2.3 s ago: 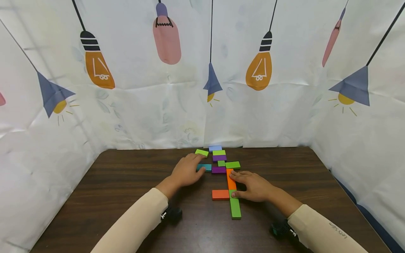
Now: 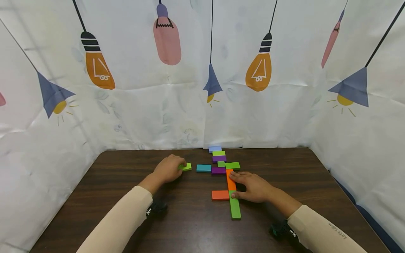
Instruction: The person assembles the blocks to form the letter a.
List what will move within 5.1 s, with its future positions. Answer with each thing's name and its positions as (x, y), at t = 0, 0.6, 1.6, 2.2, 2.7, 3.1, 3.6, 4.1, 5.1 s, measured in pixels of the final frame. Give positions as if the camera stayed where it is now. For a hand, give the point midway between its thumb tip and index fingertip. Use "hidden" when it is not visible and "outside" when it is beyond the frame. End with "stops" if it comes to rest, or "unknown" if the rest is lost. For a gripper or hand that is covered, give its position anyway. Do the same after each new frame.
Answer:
lime green block: (185, 167) (187, 176) (197, 190) (203, 195) stops
left hand: (176, 169) (178, 178) (190, 194) (195, 200) (197, 200) (197, 199) (200, 190) (204, 175) (211, 168)

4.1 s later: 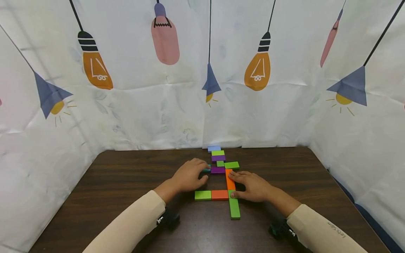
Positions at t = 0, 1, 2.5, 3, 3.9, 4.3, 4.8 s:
purple block: (218, 158) (219, 159) (186, 160) (185, 161) (185, 166) (186, 171) (188, 179)
left hand: (203, 175) (210, 168) (178, 165) (179, 164) (179, 168) (179, 174) (181, 182)

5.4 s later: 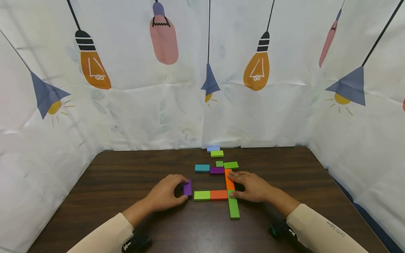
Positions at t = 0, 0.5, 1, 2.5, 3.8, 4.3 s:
purple block: (187, 188) (188, 196) (189, 203) (190, 206) stops
left hand: (181, 192) (181, 199) (182, 206) (183, 209) (195, 174) (205, 167)

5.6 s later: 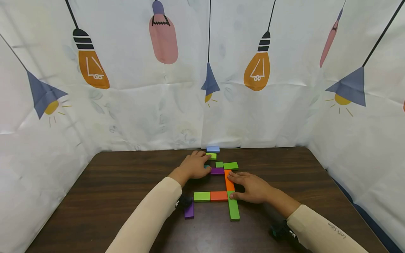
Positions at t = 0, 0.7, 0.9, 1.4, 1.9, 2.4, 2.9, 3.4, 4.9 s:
lime green block: (211, 156) (197, 156) (193, 157) (186, 160) (182, 164) (181, 166) (184, 174) (187, 186) (193, 228)
left hand: (205, 162) (190, 162) (186, 162) (178, 165) (175, 167) (174, 168) (177, 177) (179, 191) (186, 237)

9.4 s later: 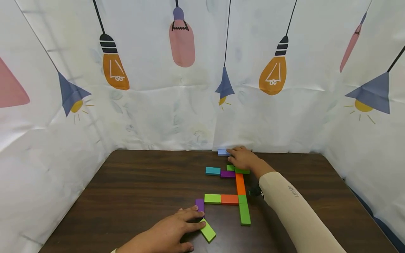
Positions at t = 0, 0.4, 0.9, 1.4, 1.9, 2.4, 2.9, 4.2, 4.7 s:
light blue block: (224, 153) (228, 154) (234, 156) (238, 156) (240, 170) (239, 196) (235, 215) (227, 240) (227, 244)
right hand: (222, 155) (226, 158) (233, 160) (236, 159) (240, 174) (239, 201) (235, 221) (225, 246) (225, 251)

